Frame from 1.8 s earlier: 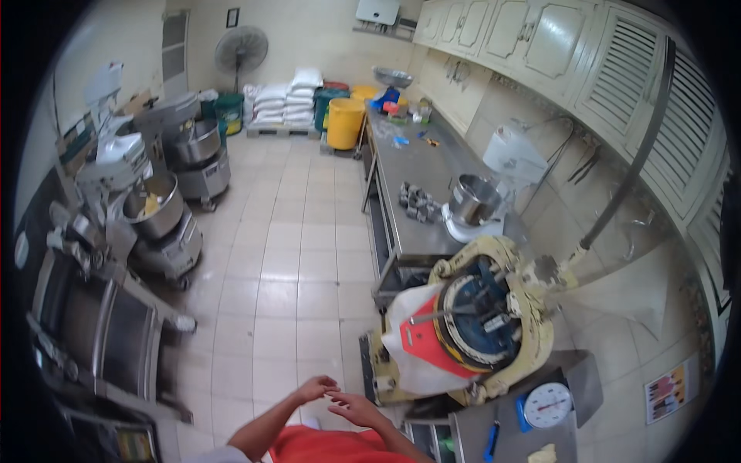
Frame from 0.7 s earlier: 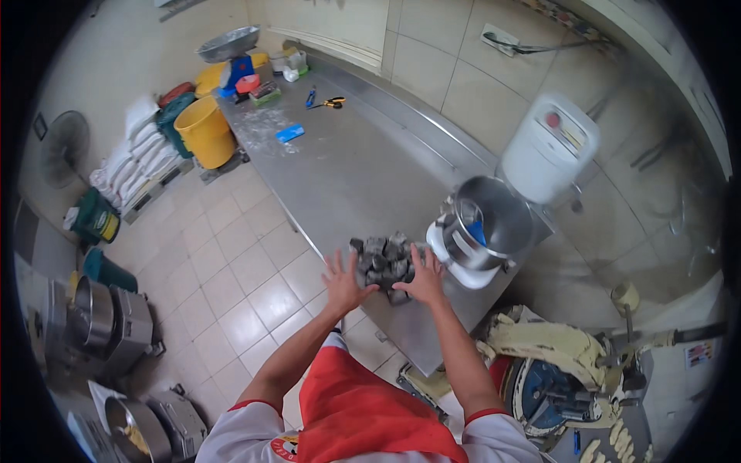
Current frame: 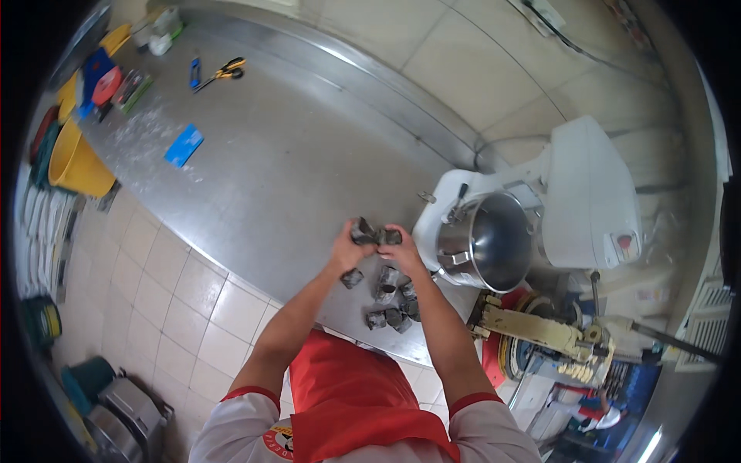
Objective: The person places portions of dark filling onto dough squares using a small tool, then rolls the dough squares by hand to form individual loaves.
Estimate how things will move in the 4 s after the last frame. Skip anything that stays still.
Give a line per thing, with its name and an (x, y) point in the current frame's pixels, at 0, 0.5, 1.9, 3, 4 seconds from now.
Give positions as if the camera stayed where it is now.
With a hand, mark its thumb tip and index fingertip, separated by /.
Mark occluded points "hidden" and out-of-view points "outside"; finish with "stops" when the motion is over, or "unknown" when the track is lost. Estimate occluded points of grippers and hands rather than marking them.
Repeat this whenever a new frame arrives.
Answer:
bunch of dark filling chunks: (374, 235) (430, 350) hidden hidden hidden
bunch of dark filling chunks: (393, 303) (393, 303) (393, 303) (425, 402) hidden
left hand: (375, 248)/(360, 217) (433, 369)/(435, 333) (372, 336)/(363, 293) (440, 391)/(439, 385) (386, 345)/(383, 312)
right hand: (380, 250)/(382, 229) (439, 362)/(432, 343) (408, 336)/(436, 306) (434, 403)/(430, 396) (413, 354)/(424, 336)

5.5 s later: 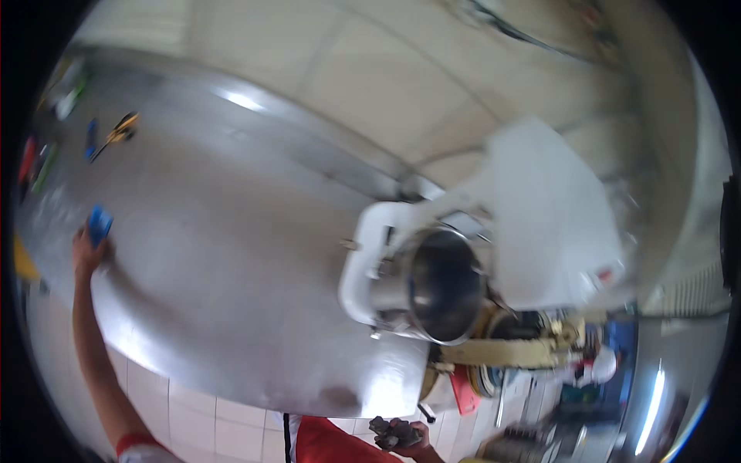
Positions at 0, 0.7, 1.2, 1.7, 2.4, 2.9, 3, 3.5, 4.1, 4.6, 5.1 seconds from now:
blue plastic scraper: (100, 225) (460, 456) (522, 455) (565, 402) (569, 371) (565, 353) (567, 351) (571, 358) (578, 349) (567, 352) (553, 357)
small bunch of dark filling chunks: (395, 434) outside (469, 461) (535, 415) (542, 358) (552, 361) (551, 362) hidden hidden hidden hidden
left hand: (97, 239)/(83, 214) (379, 430)/(382, 423) (473, 449)/(469, 447) (528, 402)/(525, 400) (534, 378)/(532, 372) (535, 362)/(531, 356) (536, 361)/(532, 356) (549, 370)/(544, 364) (554, 359)/(552, 357) (551, 362)/(547, 359) (537, 370)/(532, 366)
right hand: (413, 424)/(390, 423) outside/(435, 462) outside/(467, 456) (533, 415)/(530, 409) (540, 354)/(537, 350) (546, 363)/(544, 361) (547, 364)/(545, 362) (556, 358)/(555, 357) (555, 324)/(559, 318) (552, 324)/(552, 318) (543, 329)/(545, 321)

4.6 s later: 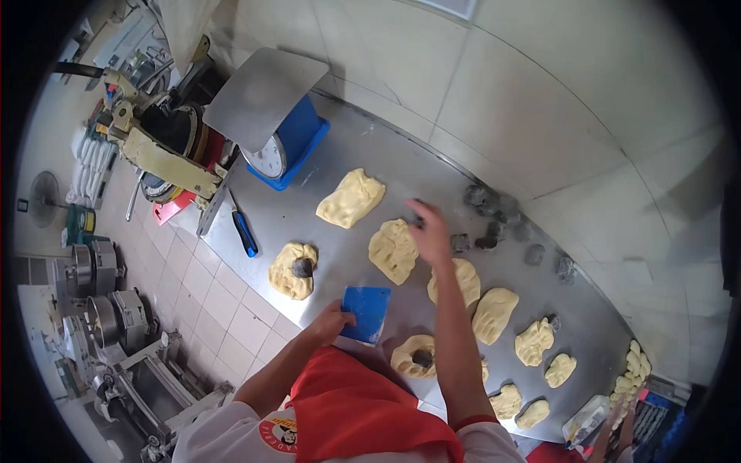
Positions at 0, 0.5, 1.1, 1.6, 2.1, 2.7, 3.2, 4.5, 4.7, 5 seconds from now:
blue plastic scraper: (365, 314) (288, 268) (310, 250) (344, 265) (409, 346) (439, 365) (452, 360) (420, 402) (419, 408) (435, 419)
dark filling chunk: (417, 220) (356, 183) stops
dark filling chunk: (417, 220) (400, 217) (395, 234) stops
dark filling chunk: (460, 243) (460, 243) (475, 254) (464, 279) stops
dark filling chunk: (486, 242) (486, 242) (493, 254) (504, 312) stops
dark filling chunk: (555, 323) (555, 323) (555, 323) (555, 323) (549, 327) (541, 337) stops
dark filling chunk: (569, 273) (569, 273) (569, 273) (569, 273) (569, 273) (569, 272) (566, 362) stops
dark filling chunk: (565, 265) (565, 265) (565, 265) (565, 265) (565, 265) (564, 264) (575, 389) (543, 416) stops
dark filling chunk: (534, 253) (534, 253) (534, 253) (534, 253) (534, 253) (534, 253) (534, 253) (536, 270) (552, 342) (512, 392)
left hand: (352, 320)/(358, 309) (279, 283)/(283, 269) (296, 267)/(303, 260) (323, 278)/(330, 273) (399, 359)/(405, 341) (428, 381)/(434, 368) (430, 372)/(446, 362) (413, 417)/(415, 400) (411, 420)/(416, 407) (425, 429)/(432, 421)
right hand: (413, 226)/(412, 204) (385, 225)/(392, 204) (466, 259)/(488, 255) (508, 313)/(517, 306) (534, 321)/(545, 314) (552, 268)/(564, 263) (566, 378)/(574, 380) (527, 282)/(533, 260) (545, 348)/(554, 331) (510, 399)/(523, 389)

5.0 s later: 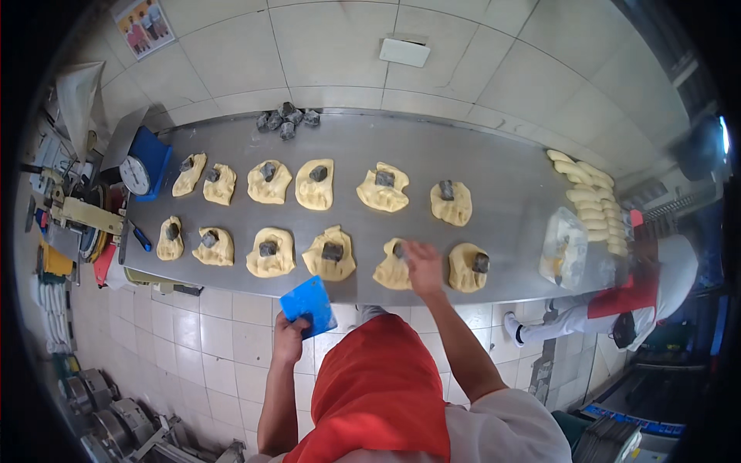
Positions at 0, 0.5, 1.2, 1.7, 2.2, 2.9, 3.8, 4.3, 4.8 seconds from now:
blue plastic scraper: (308, 307) (412, 303) (524, 291) (480, 231) (455, 235) (470, 238) (495, 255) (484, 235) (498, 225)
left hand: (306, 325)/(308, 311) (419, 312)/(415, 303) (467, 272)/(461, 250) (482, 298)/(464, 259) (483, 302)/(466, 267) (472, 288)/(455, 254) (458, 284)/(460, 252) (459, 285)/(460, 260) (462, 255)/(449, 232)
right hand: (408, 260)/(407, 239) (414, 330)/(421, 296) (523, 299)/(521, 288) (484, 236)/(481, 225) (454, 238)/(451, 225) (470, 237)/(473, 226) (502, 262)/(500, 252) (477, 231)/(479, 225) (503, 230)/(493, 220)

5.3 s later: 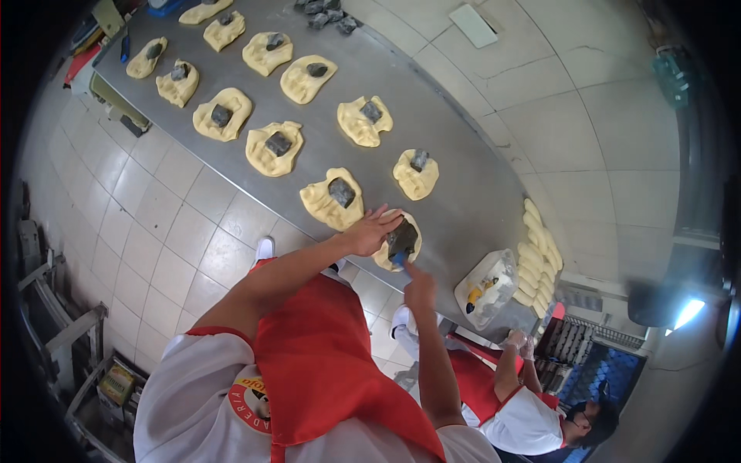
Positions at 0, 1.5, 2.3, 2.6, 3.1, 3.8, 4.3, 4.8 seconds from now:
blue plastic scraper: (401, 259) (440, 246) (424, 162) (427, 156) (446, 175) (434, 201) (458, 190) (434, 181)
left hand: (383, 239)/(399, 218) (425, 181)/(422, 156) (408, 222)/(415, 183) (414, 217)/(415, 177) (409, 216)/(417, 175) (398, 200)/(414, 174) (397, 197)/(414, 172) (396, 195)/(411, 167)
right hand: (409, 280)/(405, 258) (441, 253)/(450, 244) (426, 165)/(423, 153) (430, 159)/(432, 147) (442, 176)/(447, 166) (435, 194)/(439, 196) (455, 186)/(461, 186) (438, 205)/(436, 189)

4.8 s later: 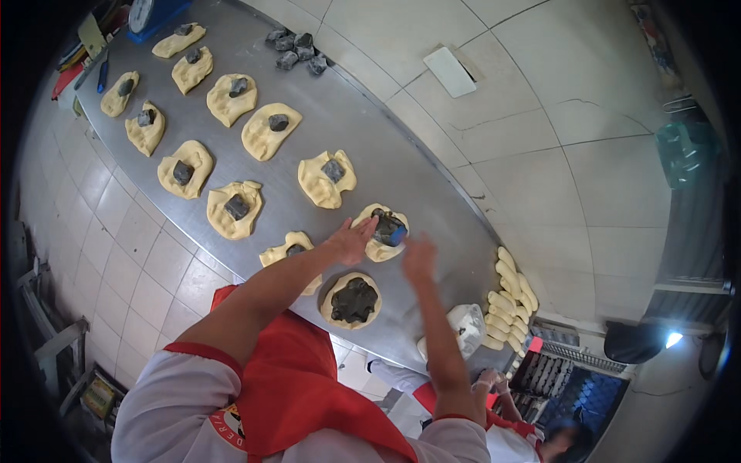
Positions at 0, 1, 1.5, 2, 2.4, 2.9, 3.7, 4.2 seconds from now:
blue plastic scraper: (398, 235) (394, 219) (366, 245) (329, 229) (342, 253) (329, 284) (294, 274) (291, 247)
left hand: (358, 251)/(374, 222) (317, 226)/(331, 195) (306, 299)/(311, 255) (304, 311)/(303, 271) (314, 278)/(302, 243) (289, 275)/(297, 240) (243, 273)/(243, 228) (229, 268)/(233, 234)
right hand: (401, 260)/(400, 244) (382, 238)/(384, 233) (368, 246)/(372, 238) (326, 225)/(334, 216) (338, 249)/(349, 240) (332, 295)/(316, 280) (301, 295)/(294, 272) (288, 276)/(290, 257)

